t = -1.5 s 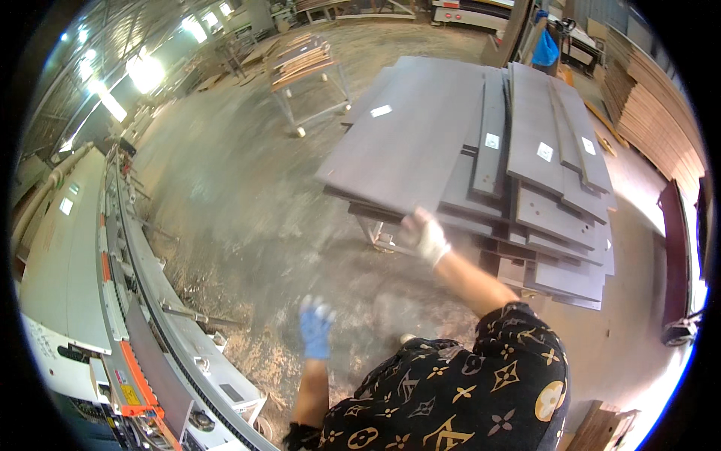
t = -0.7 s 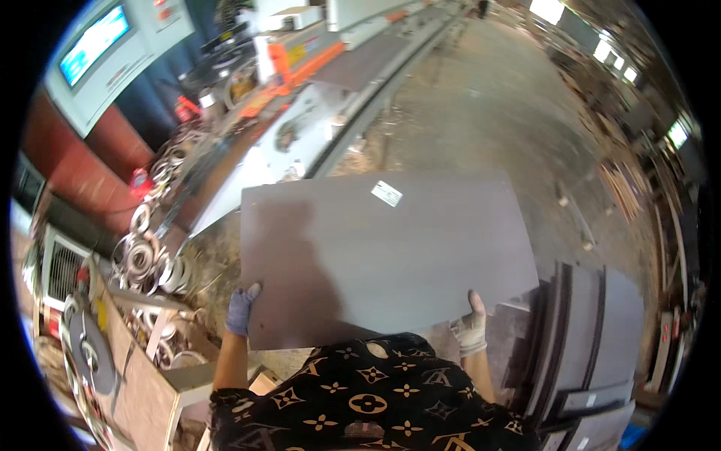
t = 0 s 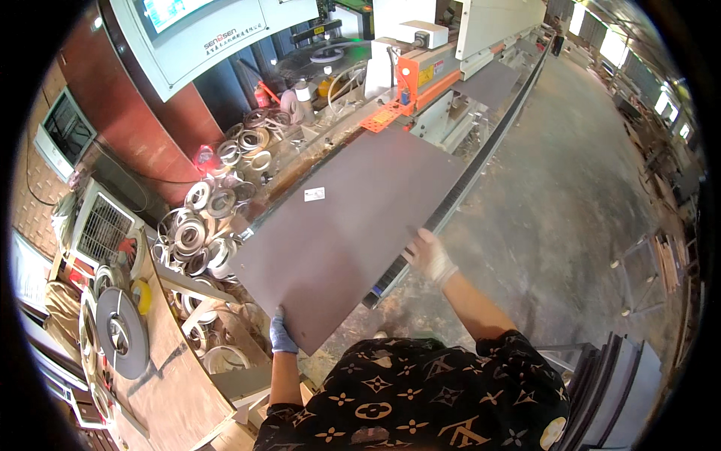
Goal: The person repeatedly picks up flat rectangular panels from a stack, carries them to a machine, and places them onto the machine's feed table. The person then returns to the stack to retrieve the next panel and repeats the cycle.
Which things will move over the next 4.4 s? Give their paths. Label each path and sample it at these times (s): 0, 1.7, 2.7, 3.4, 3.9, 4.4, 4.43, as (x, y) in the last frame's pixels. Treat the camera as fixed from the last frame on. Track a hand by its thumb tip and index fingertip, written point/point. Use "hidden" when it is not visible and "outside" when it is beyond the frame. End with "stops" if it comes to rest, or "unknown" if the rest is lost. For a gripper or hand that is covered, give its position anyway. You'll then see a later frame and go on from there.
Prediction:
wide grey panel: (344, 231) (423, 169) (488, 82) stops
narrow grey panel: outside outside (594, 415) (466, 262) (335, 305) (330, 191) (332, 188)
left hand: (279, 305)/(287, 302) (341, 215)/(341, 212) (532, 344)/(538, 326) (487, 308)/(520, 289) (334, 319)/(347, 289) (322, 226)/(317, 195) (324, 222)/(317, 192)
right hand: (421, 228)/(410, 224) (542, 367)/(550, 366) (582, 408)/(582, 402) (515, 338)/(515, 327) (402, 283)/(394, 270) (401, 263)/(400, 253) (404, 267)/(403, 257)

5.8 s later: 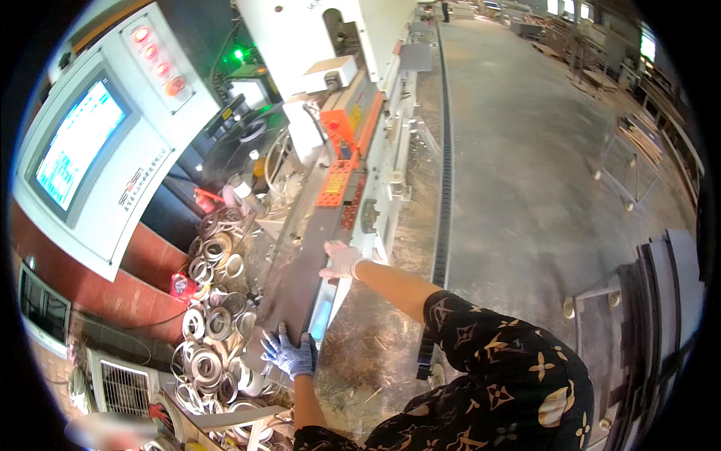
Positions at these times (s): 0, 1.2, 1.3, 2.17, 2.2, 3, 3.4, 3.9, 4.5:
narrow grey panel: hidden hidden hidden (600, 335) (591, 335) (400, 311) (402, 305) (373, 316) (304, 295)
left hand: (307, 339)/(282, 327) (523, 331)/(516, 310) (531, 331)/(529, 309) (590, 352)/(585, 332) (583, 353)/(576, 332) (397, 326)/(413, 306) (404, 321)/(419, 308) (378, 326)/(381, 310) (311, 365)/(290, 349)

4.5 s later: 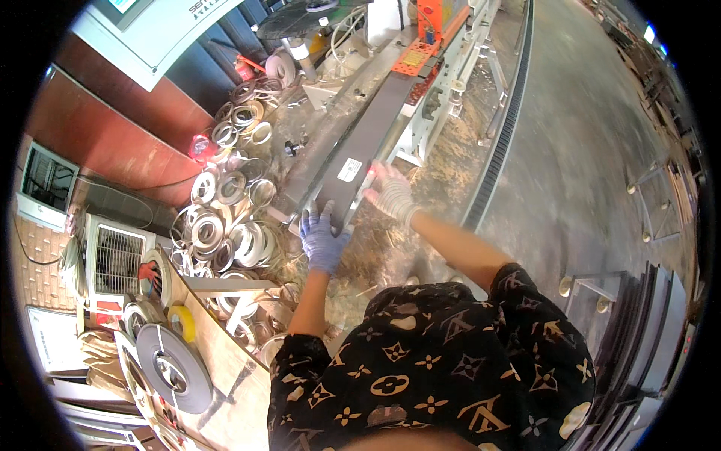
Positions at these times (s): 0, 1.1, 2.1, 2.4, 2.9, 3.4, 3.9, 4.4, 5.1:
narrow grey panel: (365, 144) (361, 121) (349, 123) (339, 126) (339, 126) (346, 117) stops
left hand: (344, 226)/(327, 202) (346, 193)/(331, 176) (348, 196)/(329, 175) (339, 214)/(330, 186) (332, 211)/(334, 188) (332, 209)/(334, 186) (287, 143)/(289, 153) (295, 148)/(297, 148) (310, 194)/(320, 174)
right hand: (367, 195)/(376, 161) outside (350, 72)/(342, 47) (385, 174)/(395, 146) (358, 164)/(372, 137) stops

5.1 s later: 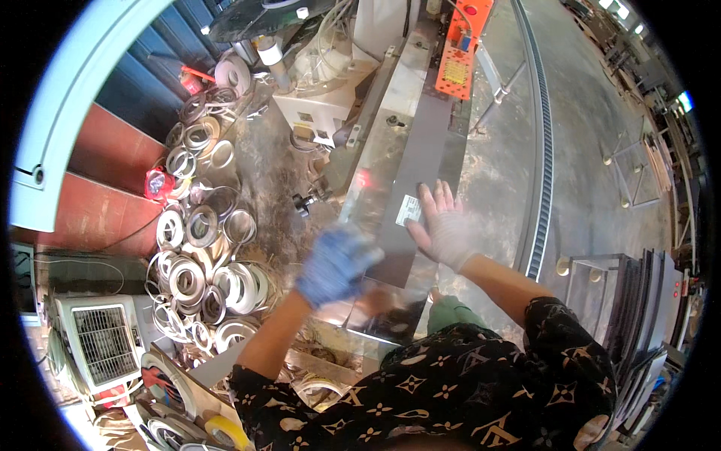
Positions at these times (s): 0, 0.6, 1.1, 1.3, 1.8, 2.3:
narrow grey panel: (418, 171) (439, 117) (443, 111) hidden hidden hidden
left hand: (363, 276)/(377, 252) (416, 199)/(421, 178) (370, 274)/(355, 250) (365, 279)/(353, 262) stops
right hand: (411, 227)/(426, 186) (428, 142)/(439, 117) (420, 243)/(419, 210) (420, 241)/(420, 215) (419, 258)/(422, 233) (418, 280)/(419, 259)

